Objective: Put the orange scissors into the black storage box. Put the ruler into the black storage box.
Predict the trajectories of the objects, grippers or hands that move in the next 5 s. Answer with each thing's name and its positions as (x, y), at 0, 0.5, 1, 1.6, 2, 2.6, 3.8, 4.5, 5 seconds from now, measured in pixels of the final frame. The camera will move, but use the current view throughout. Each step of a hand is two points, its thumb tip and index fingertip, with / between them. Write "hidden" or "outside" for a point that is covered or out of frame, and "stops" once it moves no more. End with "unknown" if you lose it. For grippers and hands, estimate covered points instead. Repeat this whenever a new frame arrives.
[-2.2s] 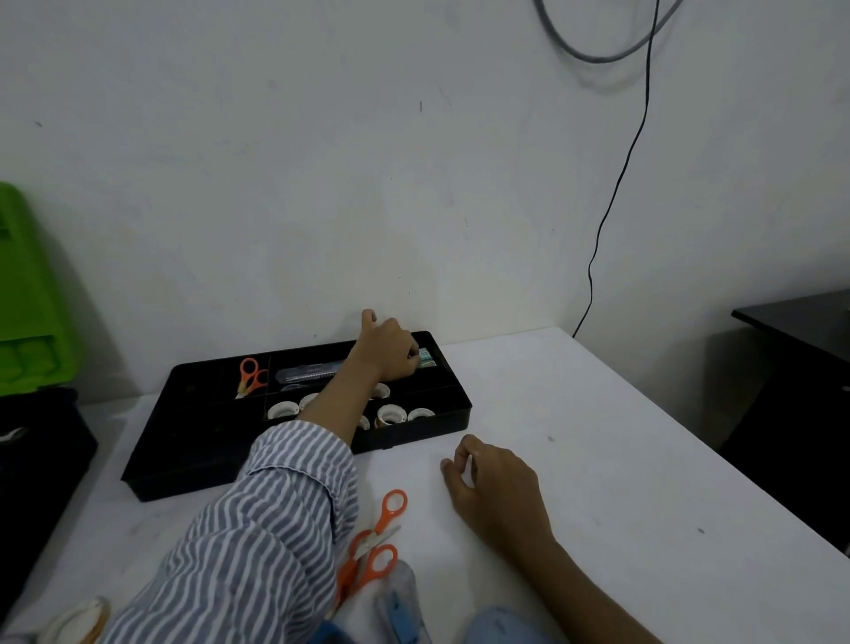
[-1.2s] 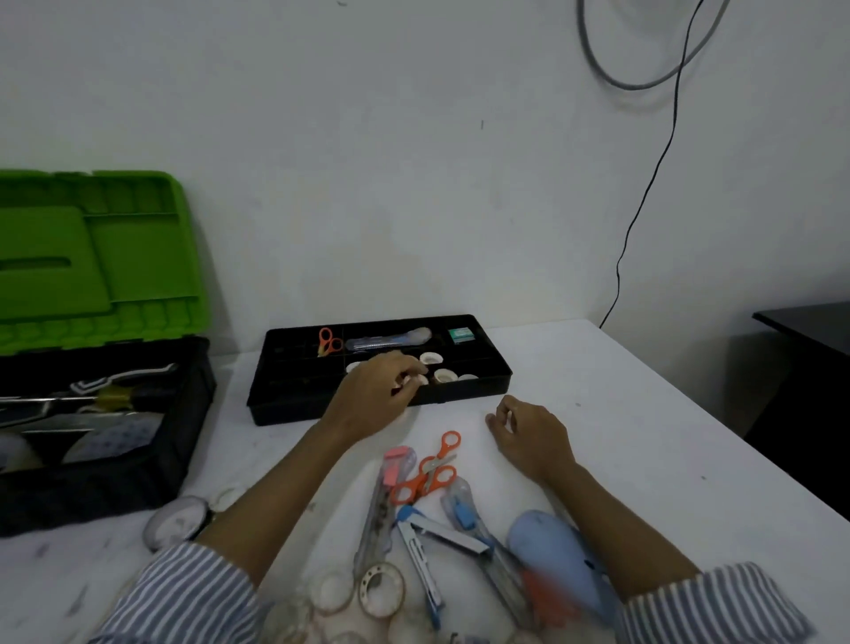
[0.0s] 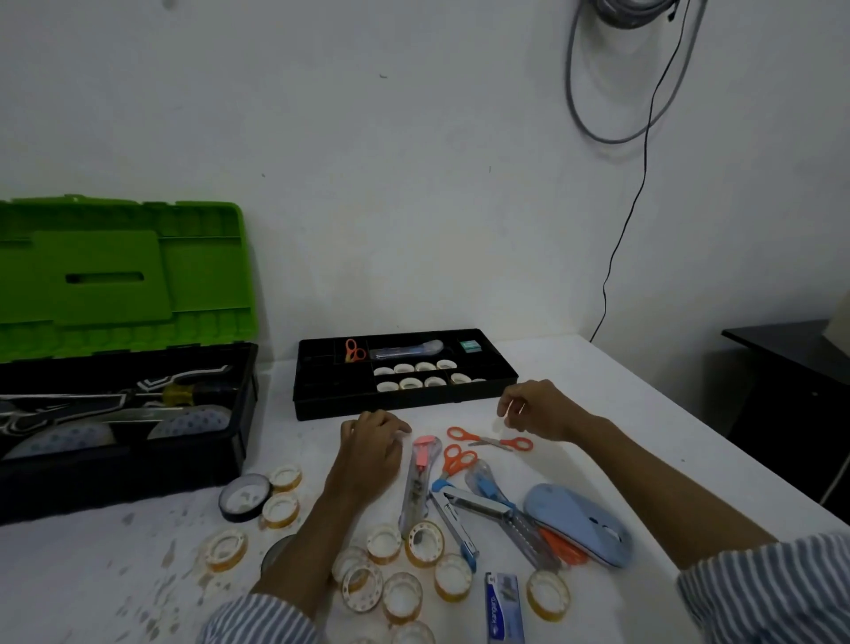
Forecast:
orange-handled scissors: (487, 442) (485, 436) (499, 437) (449, 343) (368, 332) (350, 349) stops
pink utility knife in clear sleeve: (418, 483) (418, 483) (418, 483) (418, 483) (418, 483) (418, 483) (418, 483) (422, 488) (439, 379)
left hand: (394, 434)/(409, 431) (396, 438)/(408, 437) (398, 435)/(409, 436) (387, 435)/(400, 430) (387, 431)/(400, 429) (389, 429)/(398, 433) (388, 432)/(398, 429) (367, 438)/(384, 427) (364, 431)/(386, 428)
right hand: (508, 419)/(501, 413) (493, 439)/(461, 414) (501, 443)/(498, 427) (466, 346)/(460, 337) (386, 324)/(376, 324) (369, 339)/(350, 347) (352, 352)/(354, 353) (448, 451)/(430, 438) (467, 353)/(463, 349)

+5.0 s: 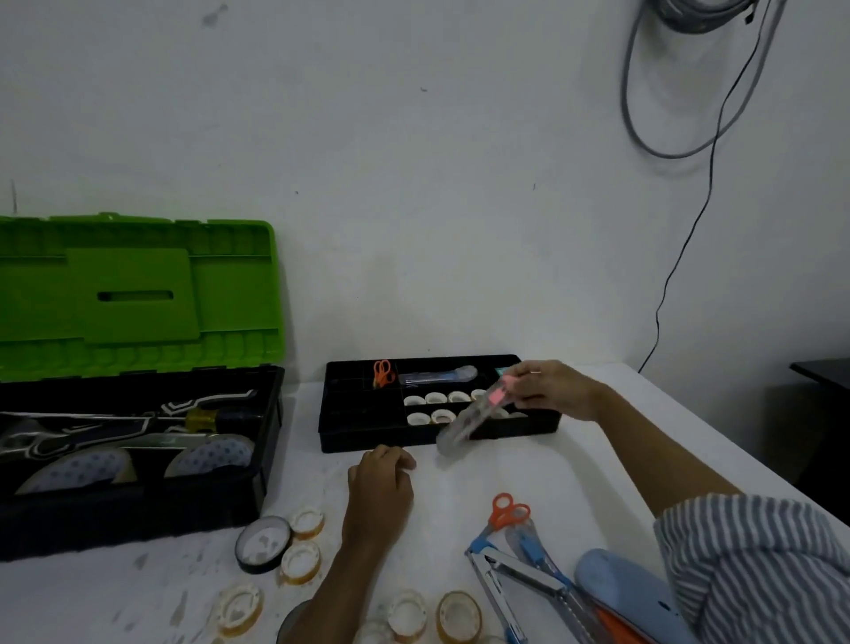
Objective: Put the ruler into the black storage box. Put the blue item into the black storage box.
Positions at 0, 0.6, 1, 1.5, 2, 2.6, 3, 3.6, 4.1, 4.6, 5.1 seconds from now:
pink utility knife in clear sleeve: (475, 416) (436, 369) (434, 372) stops
blue and white stapler: (503, 575) (503, 575) (503, 575) (503, 575) (503, 575) (496, 576) (487, 533) (443, 359) (446, 379) (458, 380) (458, 380)
left hand: (392, 469)/(416, 467) (398, 461)/(414, 461) (401, 459)/(412, 458) (401, 467)/(411, 464) (405, 472)/(414, 469) (404, 478)/(413, 473) (404, 473)/(416, 466) (412, 472)/(418, 466) stops
right hand: (506, 387)/(501, 382) (452, 358)/(468, 368) (467, 367)/(471, 369) (488, 361)/(482, 363) (524, 447)/(523, 433) (478, 576)/(524, 541) (469, 523)/(503, 515) (456, 361)/(450, 358) (455, 382)/(450, 377) (461, 374)/(452, 371) (467, 373)/(460, 374)

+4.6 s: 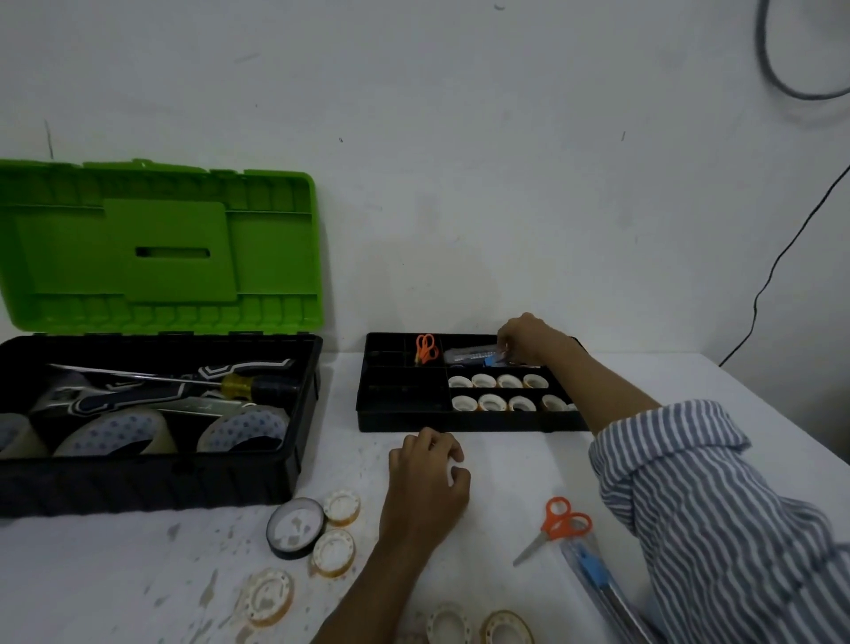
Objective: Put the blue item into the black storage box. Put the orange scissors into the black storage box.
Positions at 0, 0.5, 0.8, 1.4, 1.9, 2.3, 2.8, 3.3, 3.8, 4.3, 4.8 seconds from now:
pink utility knife in clear sleeve: (475, 353) (479, 354) (483, 353) (479, 354) (475, 353) (495, 354) stops
orange-handled scissors: (552, 528) (552, 528) (552, 528) (552, 528) (552, 528) (552, 528) (552, 528) (552, 531) (511, 437) (445, 324) (421, 346)
left hand: (460, 462)/(463, 452) (459, 463)/(462, 452) (459, 463)/(463, 452) (459, 462)/(462, 452) (460, 462)/(462, 452) (459, 462)/(462, 453) (453, 474)/(459, 462) (451, 484)/(458, 470) (453, 481)/(464, 459) (450, 473)/(465, 457) (449, 475)/(464, 455)
right hand: (513, 356)/(503, 351) (521, 356)/(512, 356) (485, 360)/(521, 350) (480, 358)/(488, 345) (470, 353)/(494, 342) (506, 327)/(509, 332) (550, 420)/(544, 412) (546, 517)/(562, 492) (517, 414)/(515, 409) (465, 314)/(456, 310) (434, 338)/(424, 336)

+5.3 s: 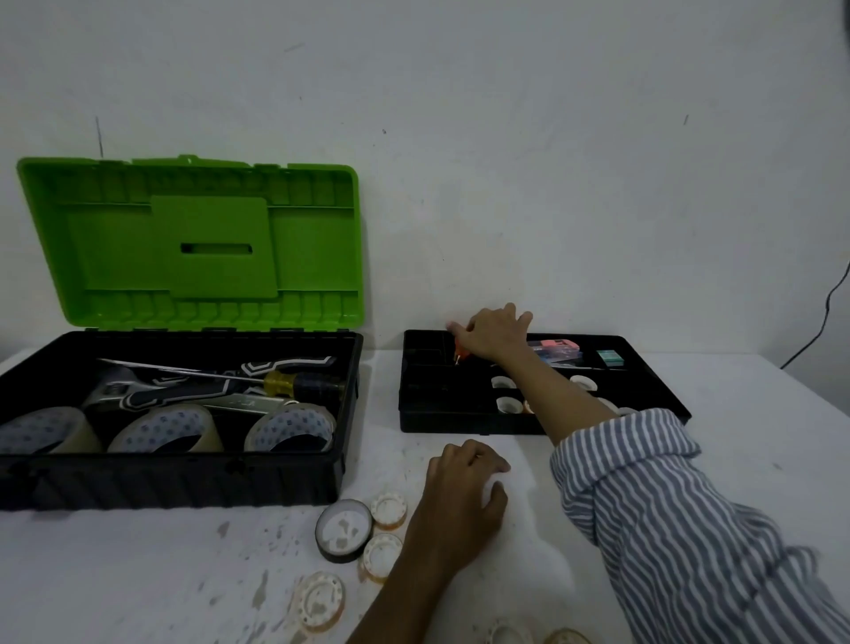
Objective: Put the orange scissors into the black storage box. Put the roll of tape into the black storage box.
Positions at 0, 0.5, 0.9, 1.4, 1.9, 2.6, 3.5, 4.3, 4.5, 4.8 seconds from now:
small yellowish tape roll: (388, 511) (388, 511) (388, 511) (388, 511) (388, 511) (388, 511) (612, 386) hidden hidden hidden
left hand: (501, 481)/(508, 463) (502, 482)/(510, 462) (500, 482)/(510, 462) (496, 479)/(509, 463) (492, 491)/(501, 468) (313, 543)/(338, 518) (475, 498)/(476, 489) (478, 476)/(484, 475) (460, 470)/(482, 482) (438, 512)/(435, 506)
right hand: (452, 324)/(475, 335) (484, 339)/(480, 342) (473, 344)/(476, 347) (488, 346)/(480, 343) (537, 424)/(535, 422) (430, 501)/(404, 486) (620, 387)/(609, 384) (616, 363)/(622, 380) (633, 362)/(628, 380) (636, 388)/(620, 386)

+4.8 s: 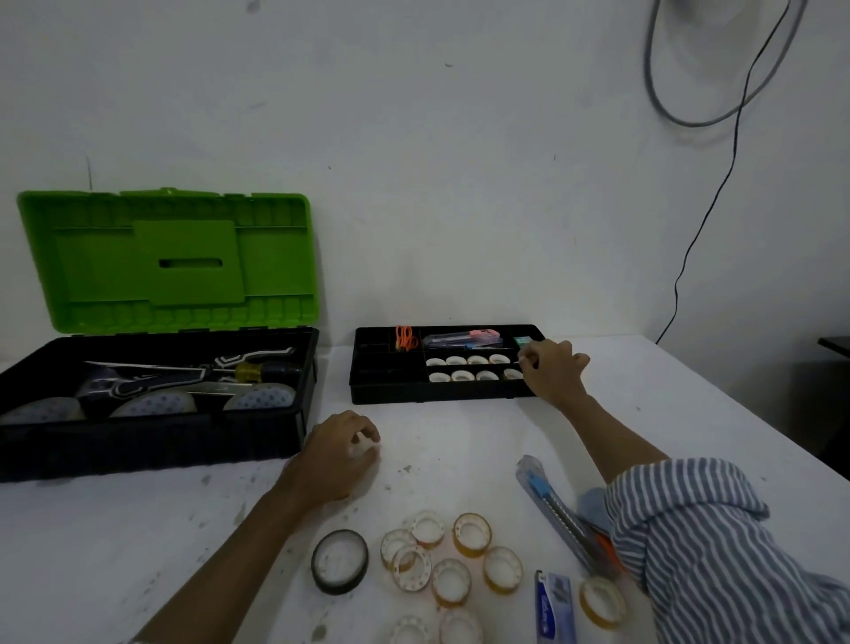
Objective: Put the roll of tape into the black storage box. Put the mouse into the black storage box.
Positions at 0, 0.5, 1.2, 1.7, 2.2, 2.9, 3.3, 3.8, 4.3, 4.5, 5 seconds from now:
small yellowish tape roll: hidden (348, 471) (438, 427) (525, 355) (519, 358) stops
light blue computer mouse: (596, 510) (596, 510) (596, 510) (596, 510) (596, 510) (596, 510) (596, 510) (637, 526) (437, 359) (399, 355) (383, 378)
left hand: (377, 445)/(377, 446) (359, 479)/(355, 463) (440, 433)/(434, 422) (413, 427)/(426, 431) (412, 426)/(428, 427) (415, 426)/(428, 428) (412, 431)/(422, 434) (410, 438)/(423, 434) (398, 438)/(414, 436) stops
right hand: (531, 356)/(523, 357) (511, 381)/(502, 383) (452, 441)/(440, 420) (524, 360)/(526, 355) (520, 357)/(534, 346) (539, 349)/(535, 352) (562, 454)/(572, 447) (647, 543)/(597, 485) (438, 381)/(428, 338) (403, 372)/(396, 342) (374, 352)/(376, 361)

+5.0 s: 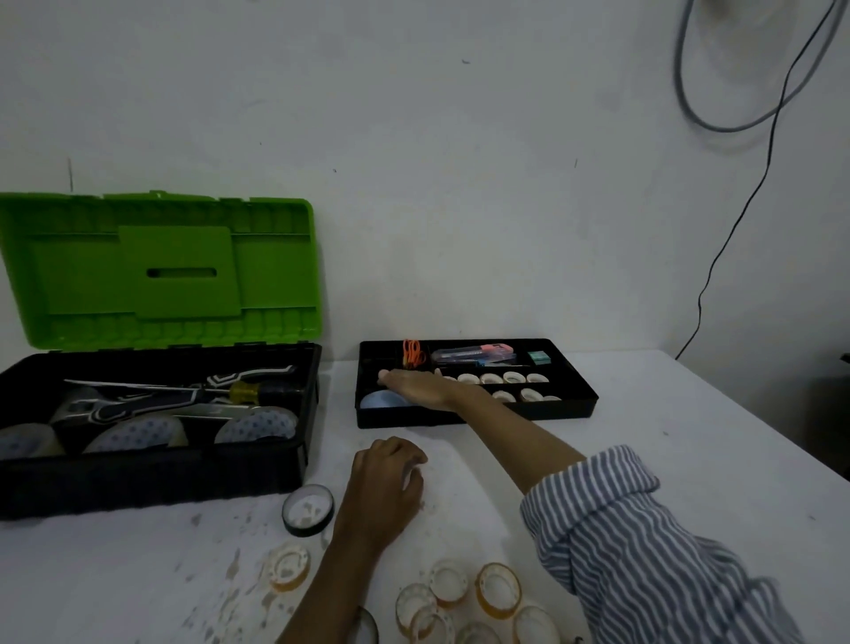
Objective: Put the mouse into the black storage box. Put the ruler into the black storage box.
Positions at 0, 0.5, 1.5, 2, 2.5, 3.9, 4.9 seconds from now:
blue utility knife in clear sleeve: (595, 561) (595, 561) (595, 561) (575, 536) (530, 384) (460, 358) (473, 355)
left hand: (412, 468)/(425, 463) (425, 481)/(437, 457) (404, 519)/(416, 496) (406, 509)/(419, 501) (399, 454)/(424, 464) stops
right hand: (382, 372)/(383, 380) (378, 424)/(374, 424) (543, 497)/(548, 487) (535, 525)/(568, 510) (551, 376)/(550, 360) (473, 353)/(476, 348) (505, 345)/(501, 344)

